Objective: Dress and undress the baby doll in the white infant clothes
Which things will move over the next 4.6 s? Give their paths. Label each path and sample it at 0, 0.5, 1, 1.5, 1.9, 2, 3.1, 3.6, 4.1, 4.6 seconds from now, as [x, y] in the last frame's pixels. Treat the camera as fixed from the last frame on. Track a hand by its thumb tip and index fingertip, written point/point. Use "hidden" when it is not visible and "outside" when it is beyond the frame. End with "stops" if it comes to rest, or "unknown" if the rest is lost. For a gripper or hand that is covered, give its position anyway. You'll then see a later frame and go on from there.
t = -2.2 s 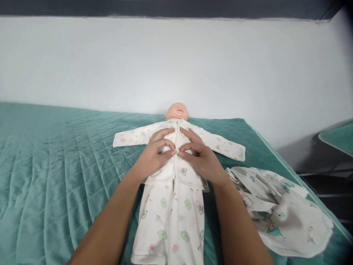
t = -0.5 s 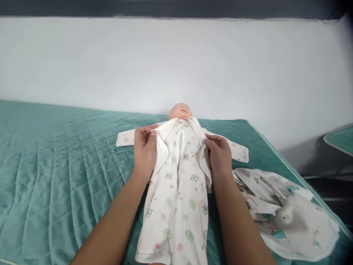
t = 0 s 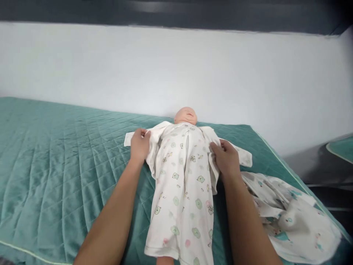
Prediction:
baby doll: [184, 144] [184, 144] [184, 144] [185, 137] [183, 137] [184, 138] [185, 140] [185, 140] [181, 136] [179, 135]
white baby shirt with green print: [207, 147] [209, 143] [216, 158] [154, 153] [154, 154] [155, 155] [158, 159] [216, 161] [216, 167] [214, 165]
left hand: [150, 133]/[149, 135] [163, 133]/[166, 127] [153, 129]/[157, 126] [154, 129]/[156, 128] [152, 130]/[155, 126] [151, 129]/[155, 125] [158, 136]/[159, 126] [161, 135]/[170, 128] [212, 143]/[213, 139] [207, 144]/[211, 139]
right hand: [215, 143]/[214, 142] [210, 142]/[207, 135] [223, 139]/[216, 138] [171, 132]/[168, 129] [157, 134]/[158, 132] [157, 134]/[159, 130] [212, 132]/[212, 127] [224, 142]/[221, 137] [222, 141]/[220, 139] [224, 140]/[220, 139]

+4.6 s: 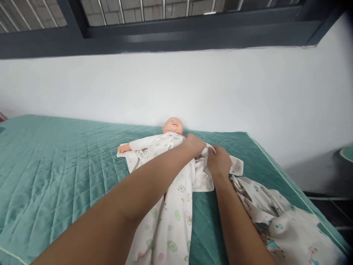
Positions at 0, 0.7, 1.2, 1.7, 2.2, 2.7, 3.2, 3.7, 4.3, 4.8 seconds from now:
baby doll: [170, 144] [164, 138] [168, 149] stops
white baby pants with green print: [171, 210] [171, 210] [160, 189] [158, 205] [158, 207] [157, 213] [157, 214] [158, 215] [162, 194] [162, 203]
left hand: [196, 153]/[201, 147] [190, 145]/[196, 139] [160, 140]/[162, 131] [155, 154]/[162, 146] [158, 160]/[162, 146] [149, 163]/[156, 152] [140, 182]/[149, 169] [141, 179]/[148, 164] [145, 173]/[152, 161] [143, 185]/[150, 171]

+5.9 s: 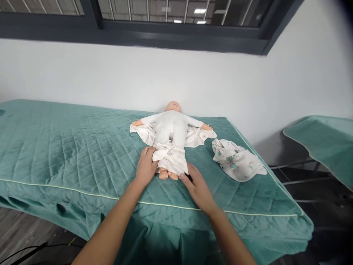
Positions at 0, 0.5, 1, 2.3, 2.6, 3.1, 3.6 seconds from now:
white baby pants with green print: [171, 159] [170, 162] [170, 184] hidden hidden [136, 169] [141, 168]
left hand: [156, 158]/[159, 152] [167, 182]/[161, 165] [156, 188]/[149, 187] unknown
right hand: [180, 176]/[178, 162] [171, 176]/[180, 171] [185, 189]/[197, 194] unknown

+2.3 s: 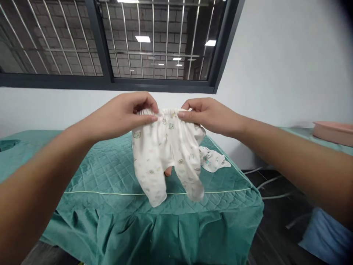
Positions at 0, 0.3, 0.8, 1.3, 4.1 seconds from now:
baby doll: [168, 171] [168, 171] [168, 171] [159, 135] [116, 138]
white baby pants with green print: [167, 147] [152, 154] [140, 172] [144, 171] [156, 153]
left hand: [153, 117]/[152, 114] [147, 108]/[147, 109] [140, 144]/[141, 145] [159, 137]/[161, 143] [156, 140]/[157, 136]
right hand: [175, 116]/[183, 120] [153, 112]/[154, 110] [152, 147]/[150, 150] [165, 127]/[171, 127] [175, 134]/[177, 128]

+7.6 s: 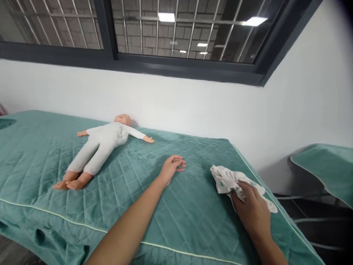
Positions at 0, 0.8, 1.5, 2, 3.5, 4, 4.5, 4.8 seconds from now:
white baby shirt with teal print: [245, 190] [186, 166] [183, 167] [179, 163] [181, 170] [192, 174] [176, 182] [174, 181]
white baby pants with teal print: [226, 180] [195, 155] [194, 156] [203, 161] [258, 206] stops
left hand: [184, 161]/[184, 160] [182, 157]/[181, 154] [171, 152]/[178, 153] [175, 154]/[175, 150] [190, 142]/[192, 143] [150, 138]/[151, 136] [165, 152]/[166, 148] [164, 165]/[166, 161]
right hand: [230, 190]/[233, 184] [200, 156]/[202, 149] [192, 161]/[193, 157] [212, 154]/[203, 150] [194, 147]/[190, 135] [226, 151]/[220, 152] [194, 163]/[191, 153] [180, 166]/[182, 160]

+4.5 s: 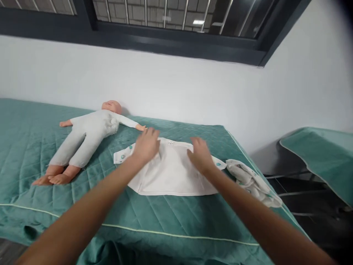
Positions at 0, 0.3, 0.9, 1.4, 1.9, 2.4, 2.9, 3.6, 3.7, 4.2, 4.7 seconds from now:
white baby shirt with teal print: [172, 169] [170, 168] [173, 162] [175, 148] [175, 149] [174, 151] [175, 147] [174, 148] stops
left hand: [160, 140]/[161, 135] [159, 153]/[161, 148] [161, 146]/[158, 131] [165, 134]/[164, 126] [170, 135]/[165, 127] [171, 136]/[164, 130] [170, 133]/[166, 123] [169, 135]/[169, 132] [169, 135]/[168, 130] [168, 135]/[167, 136] [169, 139]/[167, 134]
right hand: [190, 149]/[188, 140] [176, 153]/[178, 147] [181, 149]/[188, 138] [184, 136]/[189, 131] [181, 137]/[188, 131] [181, 138]/[187, 132] [181, 138]/[187, 131] [181, 138]/[186, 133] [181, 138]/[186, 134] [177, 140]/[174, 136] [175, 143]/[177, 137]

